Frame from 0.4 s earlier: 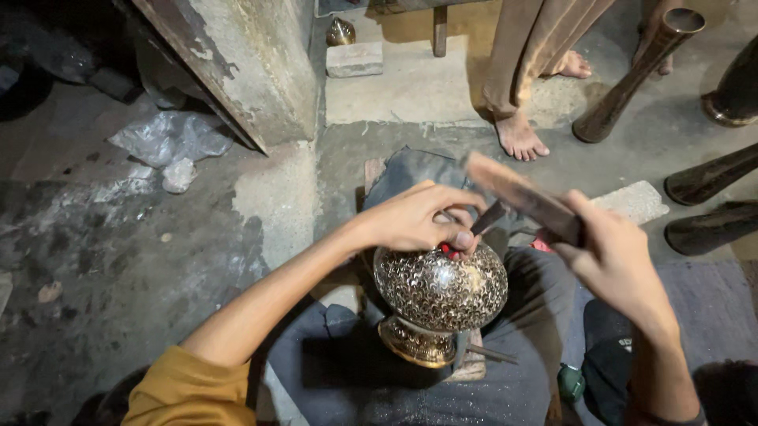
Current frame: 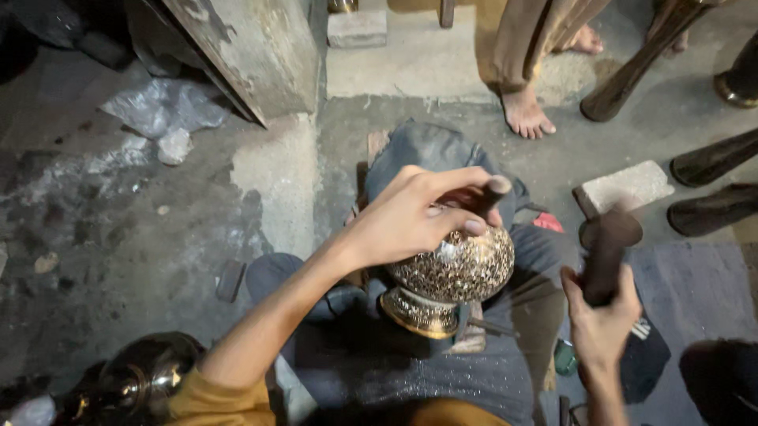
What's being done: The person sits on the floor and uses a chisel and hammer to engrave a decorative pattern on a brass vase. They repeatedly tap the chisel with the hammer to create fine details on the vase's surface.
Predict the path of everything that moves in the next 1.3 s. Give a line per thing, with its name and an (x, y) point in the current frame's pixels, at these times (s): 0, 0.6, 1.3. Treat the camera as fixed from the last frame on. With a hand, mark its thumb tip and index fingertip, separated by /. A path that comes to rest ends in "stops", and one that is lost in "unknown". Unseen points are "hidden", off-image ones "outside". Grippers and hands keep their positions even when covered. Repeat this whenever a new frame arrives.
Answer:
wooden hammer stick: (606, 254) (625, 245) (614, 137)
metal chisel: (486, 201) (441, 207) (453, 204)
engraved brass vase: (448, 270) (433, 264) (437, 247)
left hand: (475, 216)/(500, 191) (439, 225)/(450, 196) (431, 216)/(453, 207)
right hand: (565, 277)/(591, 265) (572, 259)/(588, 238) (549, 173)/(562, 130)

